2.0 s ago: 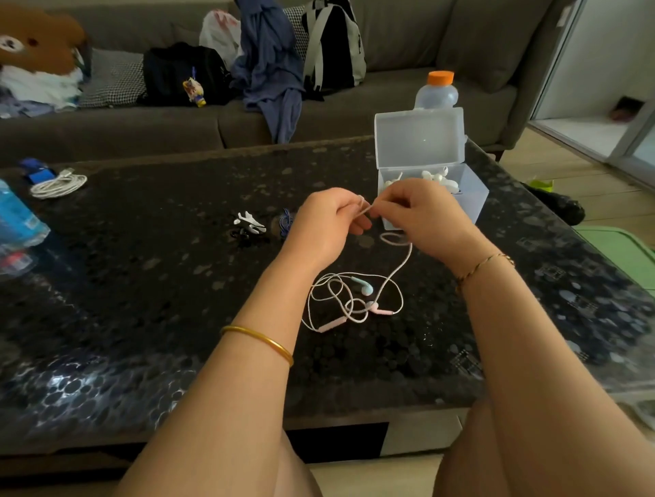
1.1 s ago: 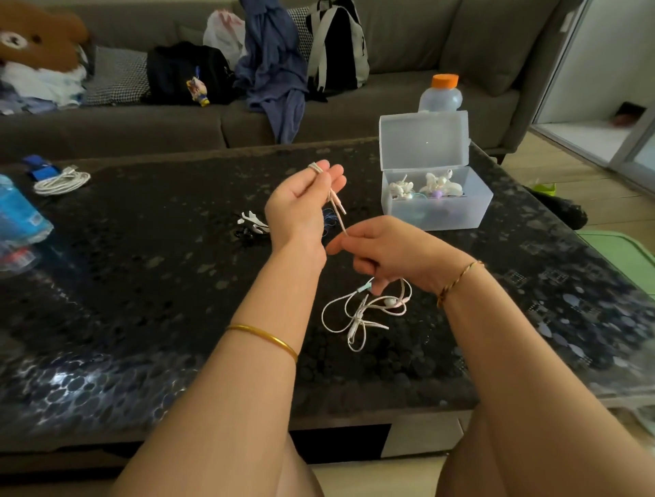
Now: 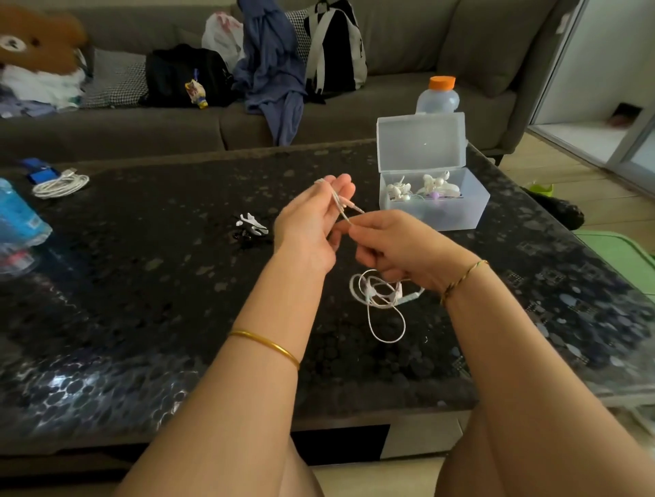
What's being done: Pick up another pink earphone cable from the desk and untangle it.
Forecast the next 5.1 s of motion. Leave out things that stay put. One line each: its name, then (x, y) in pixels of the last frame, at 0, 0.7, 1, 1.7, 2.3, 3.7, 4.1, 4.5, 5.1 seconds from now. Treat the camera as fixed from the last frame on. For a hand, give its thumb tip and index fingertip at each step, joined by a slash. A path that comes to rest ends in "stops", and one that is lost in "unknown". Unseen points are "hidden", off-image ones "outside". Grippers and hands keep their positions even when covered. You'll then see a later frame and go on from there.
pink earphone cable: (377, 289) (402, 266) (377, 283) (380, 242) (370, 232) (383, 217) (387, 240) (338, 228) (376, 255)
left hand: (328, 184)/(340, 174) (365, 206)/(382, 219) (319, 177)/(336, 171) (357, 211)/(366, 221) (326, 184)/(340, 195) (367, 213)/(355, 221) (299, 176)/(310, 189) (247, 167)/(265, 172) (351, 186)/(353, 203)
right hand: (350, 228)/(332, 238) (379, 210)/(374, 218) (354, 239)/(346, 245) (374, 222)/(372, 228) (426, 224)/(401, 202) (396, 213)/(390, 213) (375, 224)/(368, 239) (394, 259)/(400, 274) (360, 191)/(344, 210)

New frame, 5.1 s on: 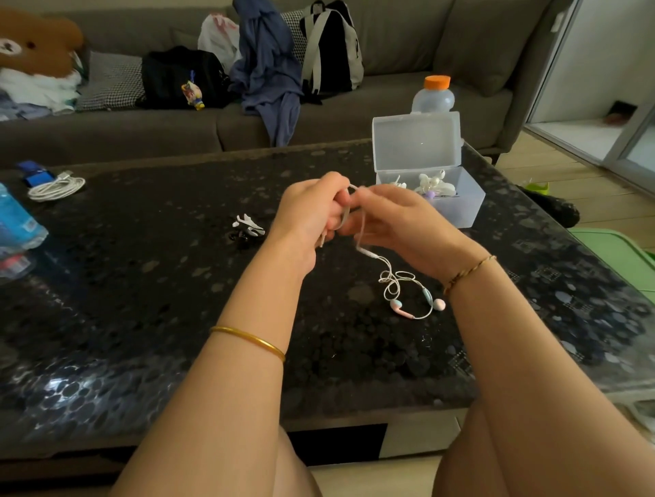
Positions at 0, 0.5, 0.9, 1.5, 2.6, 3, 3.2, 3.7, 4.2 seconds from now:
pink earphone cable: (370, 254) (345, 212) (359, 228) (355, 206) (324, 182) (319, 182) (310, 187) (300, 191) (307, 187)
left hand: (345, 185)/(347, 203) (325, 175)/(342, 167) (346, 206)/(349, 221) (312, 182)/(328, 202) (245, 149)/(263, 161) (240, 151)/(257, 162) (234, 153)/(253, 163) (224, 151)/(244, 160) (204, 135)/(225, 142)
right hand: (354, 191)/(339, 210) (355, 225)/(341, 244) (373, 231)/(363, 234) (380, 247)/(378, 254) (391, 255)/(374, 257) (362, 274)/(360, 269) (364, 279)/(361, 275) (381, 279)/(370, 266) (419, 283)/(408, 272)

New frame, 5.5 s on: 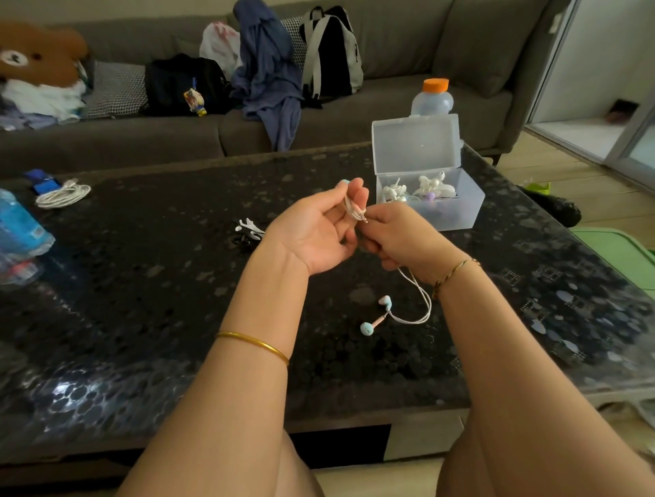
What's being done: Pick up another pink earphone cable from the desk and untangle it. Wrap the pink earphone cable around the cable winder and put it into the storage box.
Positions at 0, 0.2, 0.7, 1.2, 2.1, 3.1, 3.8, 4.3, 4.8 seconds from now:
pink earphone cable: (355, 211) (339, 206) (358, 220) (358, 214) (352, 228) (314, 232) (310, 243) (297, 261) (296, 259)
left hand: (350, 188)/(366, 183) (334, 184)/(344, 174) (346, 200)/(357, 220) (351, 188)/(375, 195) (346, 212)/(365, 233) (313, 213)/(323, 217) (300, 223)/(309, 238) (289, 243)/(288, 246) (240, 233)/(253, 218)
right hand: (357, 222)/(357, 242) (340, 234)/(344, 257) (367, 208)/(365, 218) (372, 208)/(368, 226) (365, 209)/(362, 205) (318, 215)/(311, 215) (305, 229)/(308, 229) (295, 248)/(301, 246) (302, 249)/(303, 244)

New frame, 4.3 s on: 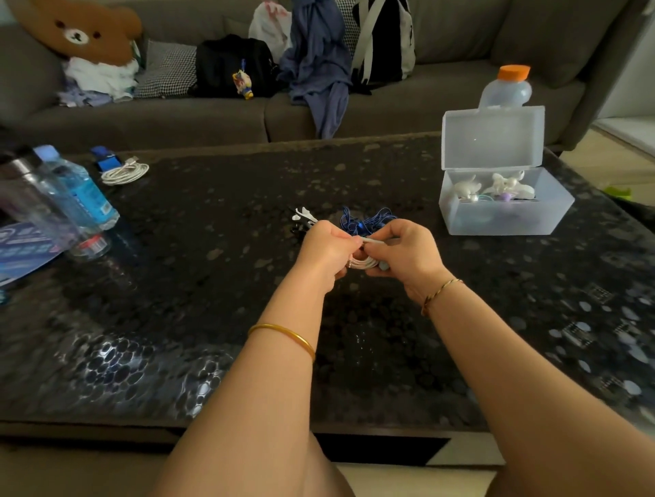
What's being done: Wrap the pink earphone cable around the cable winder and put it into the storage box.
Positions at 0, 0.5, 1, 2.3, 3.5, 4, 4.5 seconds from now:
pink earphone cable: (363, 256) (362, 254) (363, 247) (461, 206) (447, 211) (463, 205) (455, 201)
black cable winder: (300, 230) (300, 230) (310, 223) (438, 202) (427, 233) (415, 218) (411, 205)
left hand: (356, 237)/(353, 240) (299, 222)/(312, 207) (311, 227)/(311, 210) (442, 208)/(440, 181) (434, 245)/(440, 217) (424, 234)/(422, 200) (418, 208)/(415, 206)
right hand: (364, 243)/(369, 241) (369, 245)/(371, 240) (370, 239)/(372, 236) (457, 201)/(450, 199) (447, 212)/(441, 210) (464, 207)/(467, 202) (458, 201)/(457, 197)

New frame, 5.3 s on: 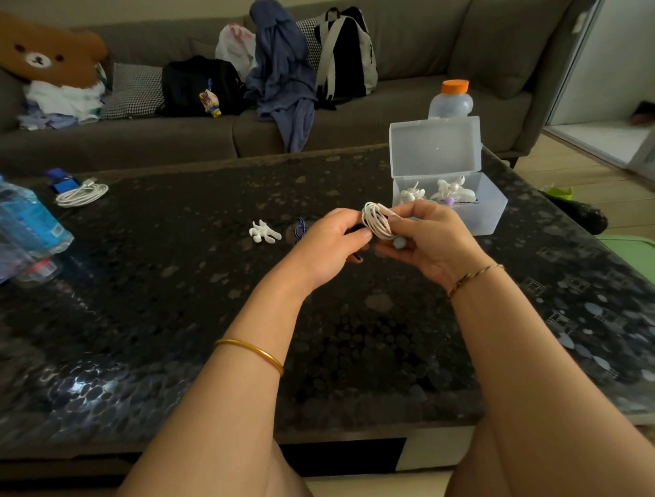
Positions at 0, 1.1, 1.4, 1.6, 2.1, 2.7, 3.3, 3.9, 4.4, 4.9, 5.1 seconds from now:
pink earphone cable: (379, 221) (345, 226) (352, 229) (359, 229) (361, 225) (358, 228) (354, 225) (346, 220) (347, 218) (346, 220) (343, 213)
black cable winder: (363, 236) (355, 228) (354, 225) (360, 227) (353, 218) (347, 226) (338, 222) (327, 216) (341, 219) (333, 216) (332, 211)
left hand: (367, 229)/(383, 220) (347, 208)/(355, 215) (347, 218)/(348, 211) (352, 222)/(360, 195) (344, 218)/(351, 195) (352, 231)/(354, 204) (335, 237)/(347, 204) (319, 240)/(336, 203) (332, 250)/(348, 200) (324, 236)/(338, 196) (327, 249)/(333, 192)
right hand: (382, 214)/(383, 218) (365, 208)/(362, 205) (362, 212)/(361, 210) (367, 214)/(365, 212) (366, 208)/(360, 208) (371, 220)/(364, 217) (372, 217)/(360, 216) (365, 211)/(361, 219) (353, 222)/(363, 226) (375, 207)/(372, 219) (361, 214)/(356, 218)

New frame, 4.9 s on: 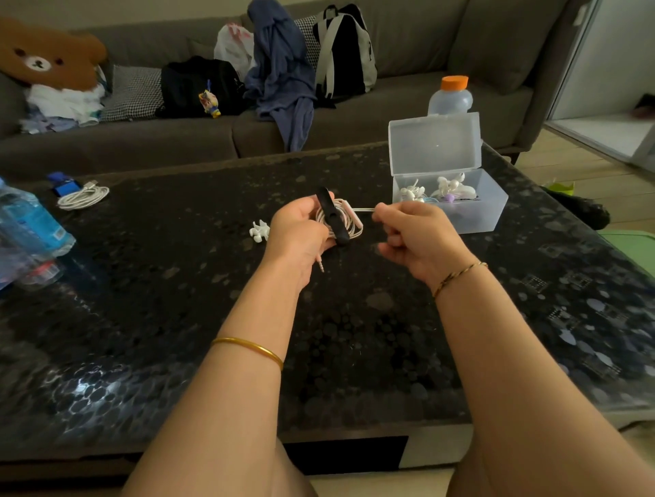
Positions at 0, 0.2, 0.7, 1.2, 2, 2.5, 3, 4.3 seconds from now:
pink earphone cable: (345, 219) (342, 212) (330, 213) (309, 230) (327, 241) (340, 233) (335, 224) (350, 222)
black cable winder: (333, 215) (331, 210) (319, 215) (313, 214) (329, 222) (334, 235) (332, 243) (350, 212)
left hand: (323, 236)/(337, 195) (326, 248)/(332, 191) (320, 201)/(322, 198) (291, 205)/(309, 189) (314, 213)/(331, 205) (304, 191)/(307, 207) (306, 192)/(309, 199) (339, 194)/(335, 200)
right hand: (374, 206)/(371, 217) (360, 213)/(355, 217) (343, 224)/(345, 226) (329, 235)/(328, 235) (348, 228)/(346, 227) (350, 217)/(342, 214) (338, 221)/(343, 213) (361, 200)/(360, 188)

